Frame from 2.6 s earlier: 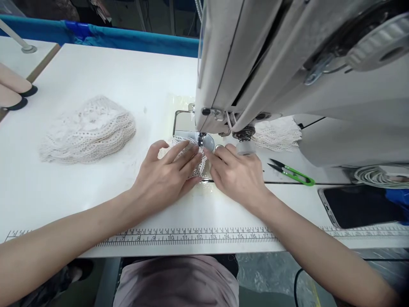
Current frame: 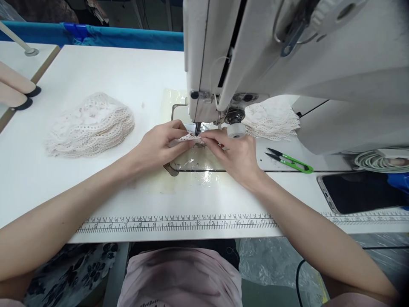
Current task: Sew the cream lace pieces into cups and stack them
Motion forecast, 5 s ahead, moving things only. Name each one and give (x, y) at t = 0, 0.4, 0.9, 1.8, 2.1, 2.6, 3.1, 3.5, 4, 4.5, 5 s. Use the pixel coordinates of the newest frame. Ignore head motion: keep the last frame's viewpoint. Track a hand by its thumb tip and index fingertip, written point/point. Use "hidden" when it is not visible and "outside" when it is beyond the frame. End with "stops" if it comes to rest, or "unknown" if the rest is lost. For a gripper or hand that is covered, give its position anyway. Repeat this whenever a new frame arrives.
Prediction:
cream lace piece: (194, 139) (195, 145) (193, 143) (193, 140) (192, 138) (193, 134) (189, 127) (189, 126) (184, 154) (197, 152) (202, 150)
left hand: (197, 141)/(192, 148) (194, 145)/(188, 155) (188, 158)/(197, 151) (194, 155)/(198, 145) (192, 159)/(197, 151) (192, 155)/(198, 145) (193, 151)/(199, 141) (191, 149)/(195, 138) (181, 145)/(189, 140) (184, 149)/(200, 145) (187, 154)/(200, 147)
right hand: (204, 135)/(204, 140) (203, 146)/(198, 148) (208, 150)/(203, 155) (211, 146)/(202, 145) (212, 151)/(202, 150) (216, 146)/(201, 145) (216, 143)/(202, 140) (214, 145)/(202, 148) (197, 161)/(189, 159) (215, 149)/(202, 141) (211, 145)/(203, 134)

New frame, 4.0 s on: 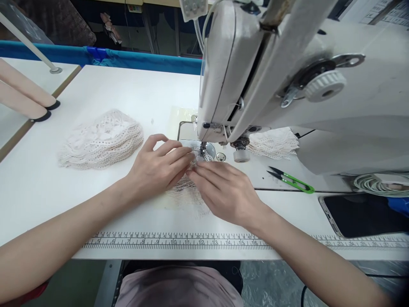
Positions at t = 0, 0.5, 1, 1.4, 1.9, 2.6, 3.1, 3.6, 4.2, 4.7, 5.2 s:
cream lace piece: (190, 171) (202, 168) (207, 167) (206, 165) (210, 156) (211, 153) (209, 152) (211, 152) (211, 151) stops
left hand: (188, 162)/(195, 157) (190, 166)/(206, 162) (193, 170)/(205, 164) (192, 170)/(204, 164) (195, 176)/(205, 170) (195, 177)/(206, 170) (194, 173)/(207, 166) (193, 174)/(205, 168) (193, 169)/(205, 162) (191, 167)/(202, 161) (192, 163)/(203, 156)
right hand: (203, 179)/(195, 176) (219, 167)/(207, 157) (215, 162)/(208, 151) (211, 163)/(207, 152) (217, 170)/(207, 171) (219, 169)/(207, 171) (217, 167)/(207, 165) (217, 169)/(208, 170) (219, 166)/(206, 163) (219, 166)/(206, 167) (220, 163)/(205, 160)

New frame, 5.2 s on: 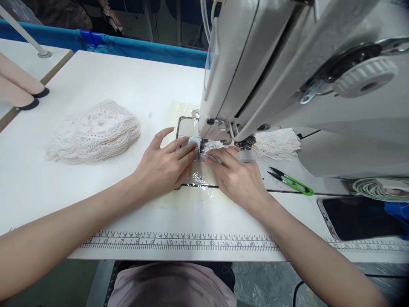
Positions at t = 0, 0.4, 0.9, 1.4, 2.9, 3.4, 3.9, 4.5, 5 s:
cream lace piece: (212, 146) (211, 145) (214, 145) (191, 175) (102, 126) (100, 125) stops
cream lace piece: hidden hidden hidden hidden hidden hidden (254, 134) (254, 138) (184, 203)
left hand: (190, 161)/(203, 153) (192, 160)/(202, 149) (192, 164)/(201, 153) (186, 158)/(183, 162) (63, 112)/(69, 105) (112, 148)/(120, 118) (195, 181)/(206, 173) (184, 170)/(189, 160) (192, 180)/(181, 177)
right hand: (220, 161)/(204, 158) (221, 161)/(208, 155) (227, 158)/(214, 150) (203, 197)/(206, 185) (127, 110)/(117, 106) (211, 183)/(195, 181) (263, 133)/(255, 139) (262, 135)/(255, 134) (170, 227)/(163, 227)

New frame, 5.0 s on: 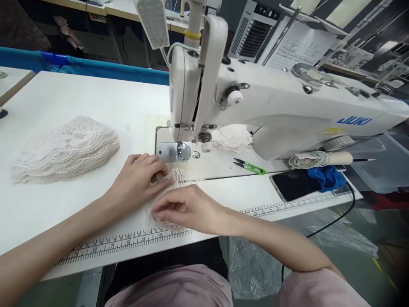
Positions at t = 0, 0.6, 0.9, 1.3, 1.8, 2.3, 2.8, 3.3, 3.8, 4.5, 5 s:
cream lace piece: (169, 196) (174, 197) (174, 192) (173, 195) (174, 196) (173, 200) (182, 187) (183, 181) (185, 175) (185, 174) (183, 170)
left hand: (173, 177)/(164, 177) (178, 173)/(167, 173) (168, 171)/(165, 178) (168, 173)/(164, 179) (177, 181)/(169, 182) (172, 179)/(174, 181) (173, 173)/(178, 167) (179, 175)/(183, 163) (181, 174)/(182, 159) (180, 173)/(181, 157) (180, 188)/(175, 176)
right hand: (159, 215)/(153, 217) (180, 172)/(178, 173) (184, 174)/(179, 170) (185, 178)/(178, 176) (185, 177)/(179, 178) (183, 189)/(185, 193) (180, 163)/(178, 165) (187, 164)/(184, 158) (187, 161)/(185, 154) (188, 160)/(185, 151) (189, 183)/(190, 176)

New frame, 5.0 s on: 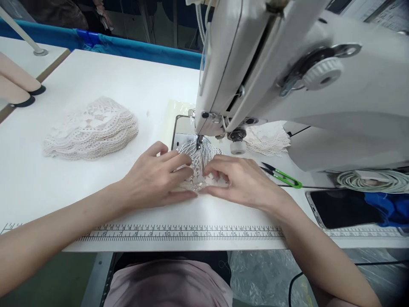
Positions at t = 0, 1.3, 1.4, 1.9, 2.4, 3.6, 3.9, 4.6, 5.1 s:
cream lace piece: (201, 167) (204, 156) (204, 157) (201, 163) (199, 160) (203, 151) (201, 150) stops
left hand: (195, 187)/(191, 173) (202, 160)/(178, 169) (201, 159)/(175, 170) (188, 177)/(202, 173) (190, 177)/(200, 169) (194, 156)/(201, 153) (194, 152)/(195, 159) (192, 170)/(204, 164) (193, 173)/(203, 162)
right hand: (205, 183)/(207, 175) (217, 151)/(217, 160) (214, 156)/(211, 159) (215, 172)/(207, 177) (214, 169)/(207, 175) (208, 154)/(201, 153) (204, 154)/(200, 153) (208, 163)/(201, 165) (209, 162)/(201, 163)

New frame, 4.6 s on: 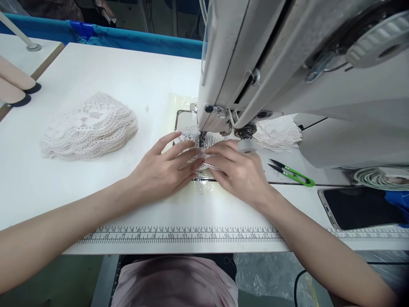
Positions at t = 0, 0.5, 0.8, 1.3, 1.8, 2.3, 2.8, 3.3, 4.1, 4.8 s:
cream lace piece: (203, 150) (202, 147) (201, 143) (201, 137) (200, 134) (200, 133) (199, 128) (196, 165) (202, 168) (204, 165)
left hand: (195, 170)/(208, 163) (196, 172)/(206, 161) (197, 168)/(205, 153) (196, 169)/(202, 156) (196, 166)/(202, 153) (198, 164)/(201, 149) (191, 154)/(194, 135) (188, 157)/(200, 151) (198, 174)/(205, 158) (197, 172)/(204, 156)
right hand: (212, 162)/(205, 163) (213, 160)/(204, 162) (213, 154)/(205, 155) (210, 162)/(206, 157) (210, 158)/(206, 151) (210, 156)/(208, 146) (214, 154)/(210, 145) (214, 162)/(201, 160) (211, 156)/(208, 150) (210, 158)/(207, 150)

